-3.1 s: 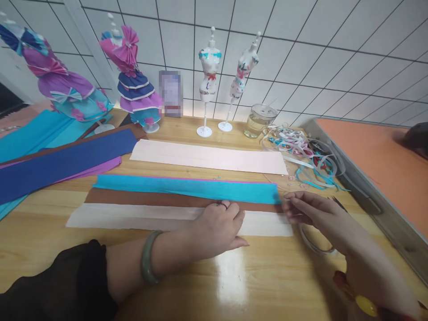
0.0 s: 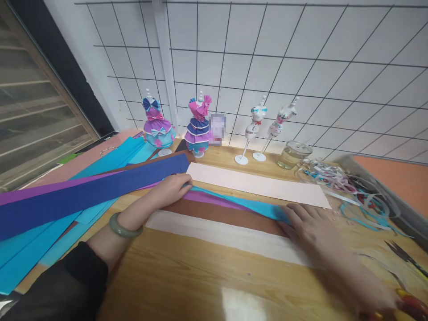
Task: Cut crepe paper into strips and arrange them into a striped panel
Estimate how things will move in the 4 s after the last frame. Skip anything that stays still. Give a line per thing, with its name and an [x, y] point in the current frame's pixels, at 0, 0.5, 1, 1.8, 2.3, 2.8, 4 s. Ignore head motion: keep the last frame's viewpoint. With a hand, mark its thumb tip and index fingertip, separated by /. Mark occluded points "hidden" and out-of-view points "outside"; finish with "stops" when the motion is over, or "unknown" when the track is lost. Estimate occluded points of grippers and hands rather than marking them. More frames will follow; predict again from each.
striped crepe paper panel: [231, 217] [233, 209] [236, 210] [230, 211] stops
yellow and black thread snips: [408, 259] [408, 259] [408, 259] [408, 259] [408, 259] [408, 259] outside
left hand: [192, 185]/[191, 189] [195, 176]/[196, 177] [208, 213]/[210, 193] unknown
right hand: [282, 224]/[280, 212] [285, 198]/[280, 197] [276, 239]/[272, 214] [297, 270]/[307, 239] [304, 275]/[314, 249] [306, 275]/[313, 249] outside

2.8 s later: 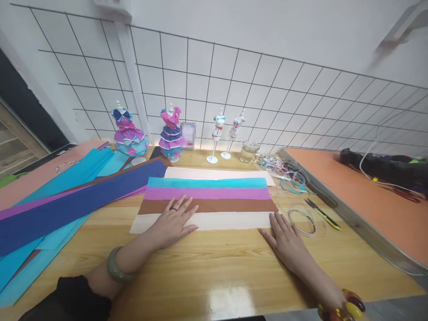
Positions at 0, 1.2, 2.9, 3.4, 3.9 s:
yellow and black thread snips: [324, 215] [332, 214] hidden hidden hidden
right hand: [264, 233]/[267, 215] [338, 215]/[337, 216] unknown

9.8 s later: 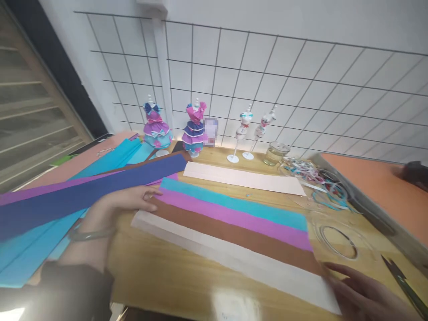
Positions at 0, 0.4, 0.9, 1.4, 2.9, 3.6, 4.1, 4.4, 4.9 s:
striped crepe paper panel: [224, 226] [211, 224] [210, 222] [221, 214] [216, 219] [216, 223] [216, 228] [218, 226] [215, 229]
left hand: [156, 209]/[165, 194] [158, 203]/[163, 191] [159, 200]/[164, 188] [165, 179]/[173, 177] [176, 189]/[182, 184] [176, 187]/[183, 186] [178, 192]/[184, 189] [180, 201]/[187, 192] [181, 216]/[189, 209]
right hand: [334, 275]/[326, 266] [249, 206]/[244, 201] [198, 191]/[201, 193] [213, 172]/[217, 177] [222, 180]/[222, 176] [220, 181]/[222, 171] [225, 175]/[226, 167] [226, 176]/[228, 166] [225, 198]/[226, 189]

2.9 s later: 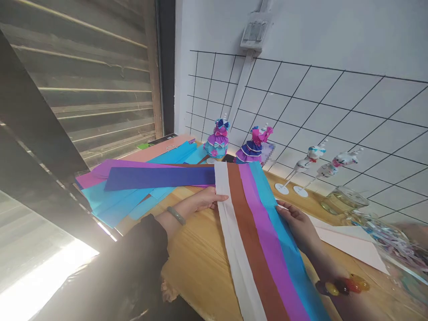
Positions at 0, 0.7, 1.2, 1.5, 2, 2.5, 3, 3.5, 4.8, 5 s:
striped crepe paper panel: [262, 245] [264, 249] [265, 255] [268, 254] [261, 256] [258, 254] [257, 254] [260, 256] [257, 255] [256, 253]
left hand: [231, 199]/[233, 195] [230, 197]/[232, 198] [234, 202]/[237, 202] [235, 212]/[239, 205] [232, 226]/[237, 222] [235, 209]/[237, 206] [235, 208]/[237, 206] [239, 214]/[240, 208] [237, 214]/[239, 215] [237, 211]/[238, 213]
right hand: [276, 207]/[274, 203] [277, 208]/[276, 198] [284, 204]/[283, 196] [285, 205]/[285, 195] [276, 227]/[275, 219] [279, 225]/[279, 216] [283, 229]/[277, 222] stops

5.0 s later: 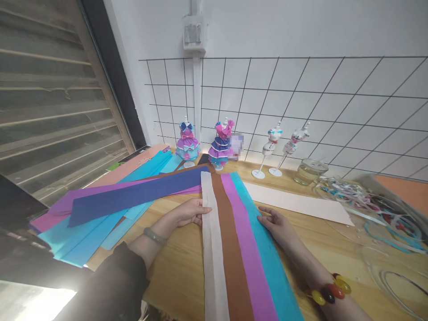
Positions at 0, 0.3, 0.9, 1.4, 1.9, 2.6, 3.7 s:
striped crepe paper panel: [239, 245] [238, 245] [244, 251] [238, 251] [265, 254] [269, 230] [239, 208]
left hand: [212, 210]/[217, 210] [211, 208]/[215, 206] [212, 215]/[217, 214] [209, 204]/[213, 203] [215, 221]/[219, 221] [201, 190]/[209, 197] [188, 189]/[193, 188]
right hand: [258, 216]/[258, 209] [258, 216]/[257, 208] [258, 216]/[256, 206] [265, 253]/[257, 223] [302, 256]/[295, 228] [311, 222]/[300, 203] [271, 206]/[268, 192]

